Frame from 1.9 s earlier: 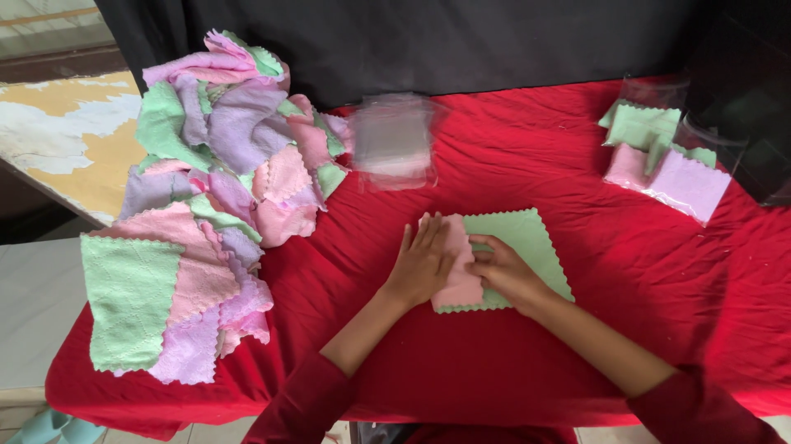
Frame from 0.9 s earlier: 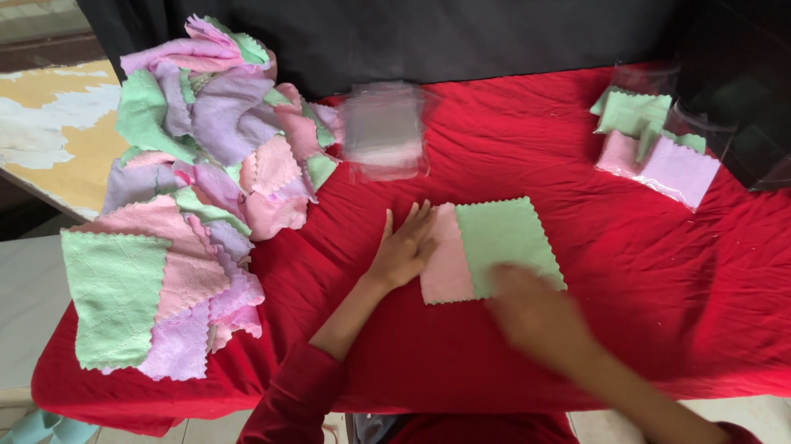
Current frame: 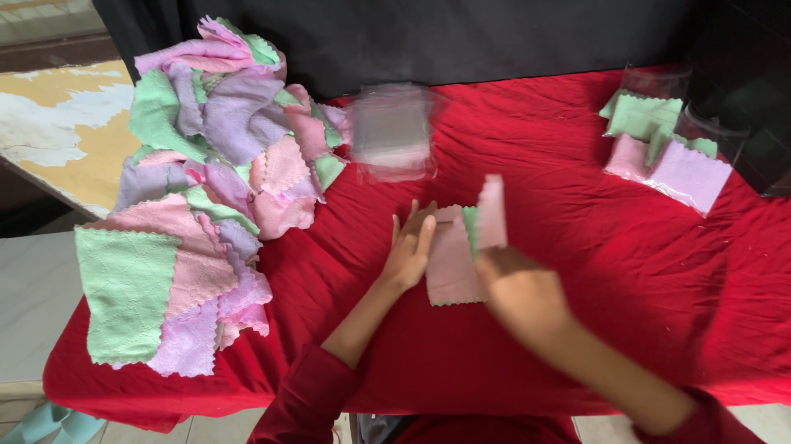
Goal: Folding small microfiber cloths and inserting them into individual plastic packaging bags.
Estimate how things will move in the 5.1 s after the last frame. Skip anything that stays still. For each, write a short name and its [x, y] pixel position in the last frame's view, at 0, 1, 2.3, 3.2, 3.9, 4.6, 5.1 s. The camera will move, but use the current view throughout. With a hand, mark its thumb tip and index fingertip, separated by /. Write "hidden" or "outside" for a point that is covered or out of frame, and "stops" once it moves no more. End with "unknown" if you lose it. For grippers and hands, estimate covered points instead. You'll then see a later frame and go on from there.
pink and green microfiber cloth: [467, 253] [460, 257] [453, 254] [454, 250] [436, 254] [444, 251] [454, 247]
left hand: [432, 217]/[439, 207] [443, 245]/[434, 214] [442, 289]/[451, 282] [430, 238]/[427, 239] [429, 239]/[418, 239] [463, 264]/[429, 220] [413, 186]/[403, 155]
right hand: [485, 272]/[488, 270] [450, 229]/[452, 201] [484, 319]/[463, 276] [472, 237]/[469, 241] [442, 253]/[427, 229] [452, 253]/[444, 220] [508, 203]/[489, 191]

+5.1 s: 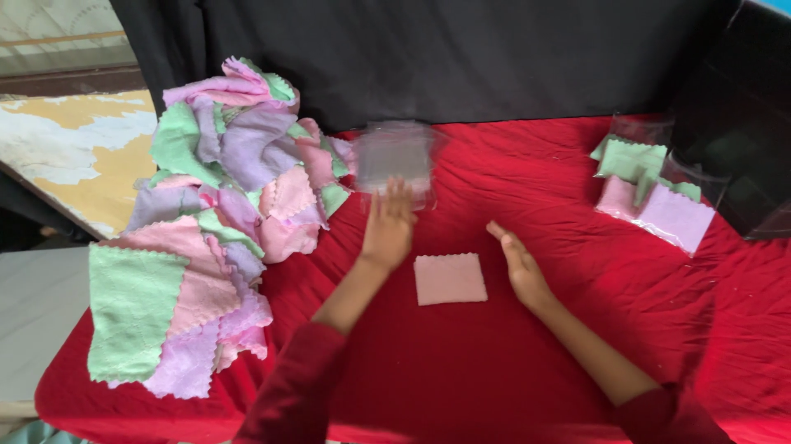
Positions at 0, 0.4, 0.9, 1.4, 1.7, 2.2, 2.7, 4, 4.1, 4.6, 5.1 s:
pink and green microfiber cloth: [450, 279] [450, 279] [450, 279] [450, 279] [450, 279] [450, 279] [450, 279] [525, 195] [511, 211] [483, 238] [487, 251]
clear plastic bag: hidden [399, 162] [461, 201] [466, 233] [444, 248] [475, 293] [478, 310] [473, 296] [473, 295] [476, 302] [459, 308]
left hand: [417, 217]/[409, 187] [391, 187]/[395, 182] [445, 213]/[446, 220] [448, 249]/[409, 209] [438, 243]/[440, 237] [446, 283]/[447, 246] [464, 282]/[479, 287] [462, 279]/[471, 282] [464, 279]/[473, 282] [474, 278]/[478, 272] [466, 271]/[475, 263]
right hand: [507, 237]/[489, 225] [513, 234]/[494, 223] [503, 190]/[469, 215] [471, 229]/[469, 225] [451, 249]/[443, 243] [458, 262]/[467, 269] [462, 254]/[448, 258] [531, 189]/[564, 136] [515, 206]/[533, 151] [483, 236]/[490, 178] [493, 250]/[488, 195]

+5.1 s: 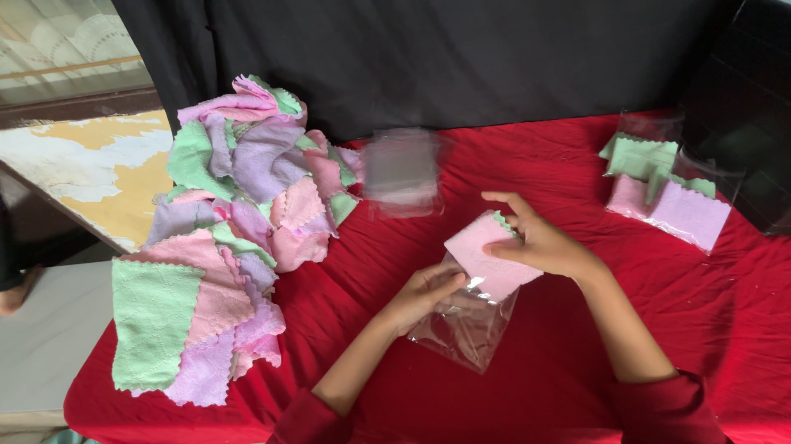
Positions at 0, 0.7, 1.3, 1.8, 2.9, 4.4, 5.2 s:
pink and green microfiber cloth: [492, 255] [497, 267] [496, 273] [486, 283] [474, 280] [476, 306] [467, 314]
clear plastic bag: [465, 313] [461, 315] [459, 320] [450, 324] [452, 304] [471, 298] [469, 296]
left hand: [470, 276]/[480, 268] [466, 273]/[475, 267] [468, 277]/[474, 267] [468, 296]/[468, 277] [468, 277]/[470, 265] [489, 277]/[494, 239] [480, 270]/[481, 246]
right hand: [497, 255]/[490, 200] [487, 265]/[475, 203] [468, 268]/[457, 213] [470, 276]/[446, 225] [480, 270]/[471, 249] [481, 285]/[478, 279] [468, 288]/[465, 277]

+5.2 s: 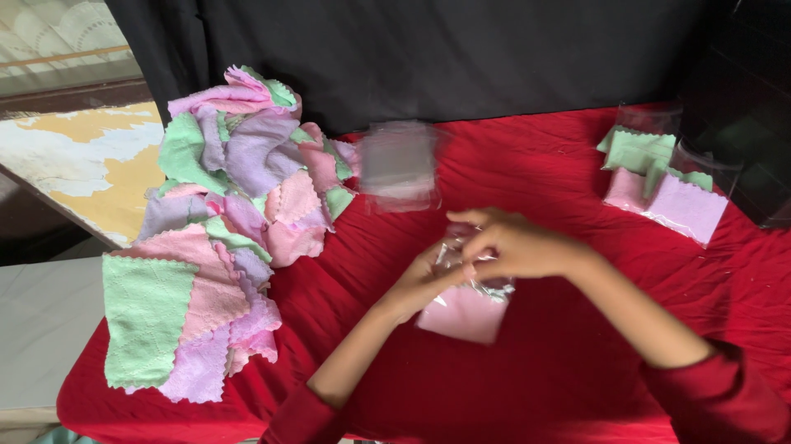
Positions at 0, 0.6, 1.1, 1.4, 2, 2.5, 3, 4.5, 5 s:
pink and green microfiber cloth: [465, 310] [460, 282] [453, 286] [452, 287] [617, 163] [665, 162] stops
clear plastic bag: [467, 291] [459, 270] [450, 269] [450, 272] [625, 152] [673, 160] stops
pink and green microfiber cloth: [167, 305] [167, 305] [167, 305] [167, 305] [167, 305] [167, 305] [167, 305] [437, 325] [457, 189]
left hand: [478, 265]/[480, 240] [452, 276]/[441, 239] [471, 310]/[444, 266] [423, 280]/[414, 248] [415, 273]/[410, 258] [424, 279]/[418, 260] [211, 245]/[192, 231] [385, 260]/[403, 253] [370, 198]/[383, 198]
right hand: [466, 283]/[463, 271] [469, 260]/[472, 218] [453, 295]/[453, 259] [478, 260]/[478, 241] [656, 175]/[669, 160] [607, 202]/[600, 191] [456, 286]/[444, 269] [478, 273]/[464, 273] [537, 199]/[524, 194]

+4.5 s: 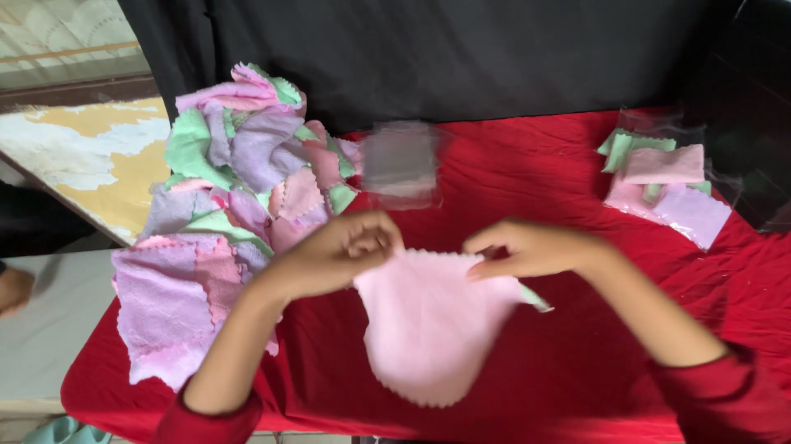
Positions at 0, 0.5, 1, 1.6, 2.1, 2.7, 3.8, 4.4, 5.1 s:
pink and green microfiber cloth: [435, 318] [458, 186] [464, 278] [464, 277] [470, 277] [488, 274] [491, 275] [467, 270] [454, 273]
left hand: [385, 254]/[403, 247] [372, 193]/[385, 194] [410, 339]/[406, 336] [438, 275]/[416, 244] [391, 294]/[374, 274] [465, 272]/[465, 275] [480, 294]/[454, 244] [446, 220]/[447, 233] [425, 250]/[421, 214]
right hand: [477, 270]/[463, 270] [537, 198]/[524, 193] [527, 316]/[532, 307] [467, 276]/[470, 242] [534, 256]/[539, 230] [468, 263]/[453, 260] [545, 305]/[561, 289] [480, 290]/[466, 281] [452, 281]/[450, 275]

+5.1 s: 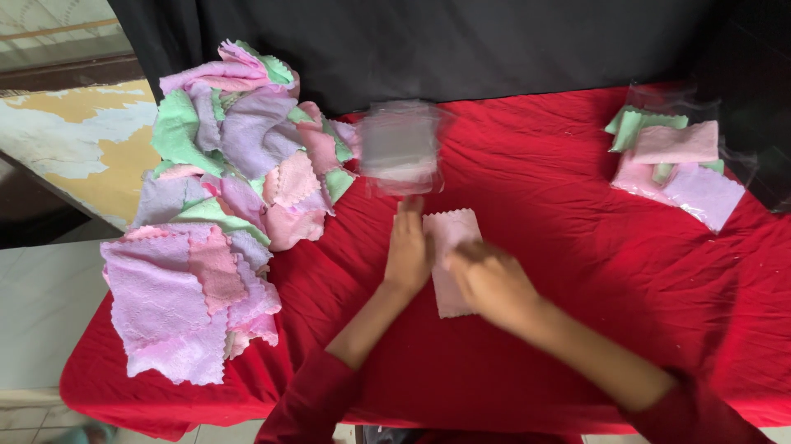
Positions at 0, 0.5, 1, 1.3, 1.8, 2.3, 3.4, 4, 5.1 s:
pink and green microfiber cloth: [455, 259] [460, 266] [461, 266] [461, 266] [459, 288] [457, 264] stops
left hand: [424, 237]/[419, 199] [446, 263]/[442, 226] [440, 268]/[441, 254] [445, 318]/[444, 303] [442, 336]/[437, 317] [436, 248]/[434, 250] [471, 274]/[452, 234] [428, 239]/[407, 210] [404, 193]/[385, 180]
right hand: [453, 268]/[450, 262] [449, 260]/[452, 223] [478, 322]/[474, 263] [496, 320]/[477, 270] [489, 326]/[468, 314] [467, 249]/[464, 249] [448, 286]/[440, 246] [484, 268]/[482, 233] [497, 240]/[487, 225]

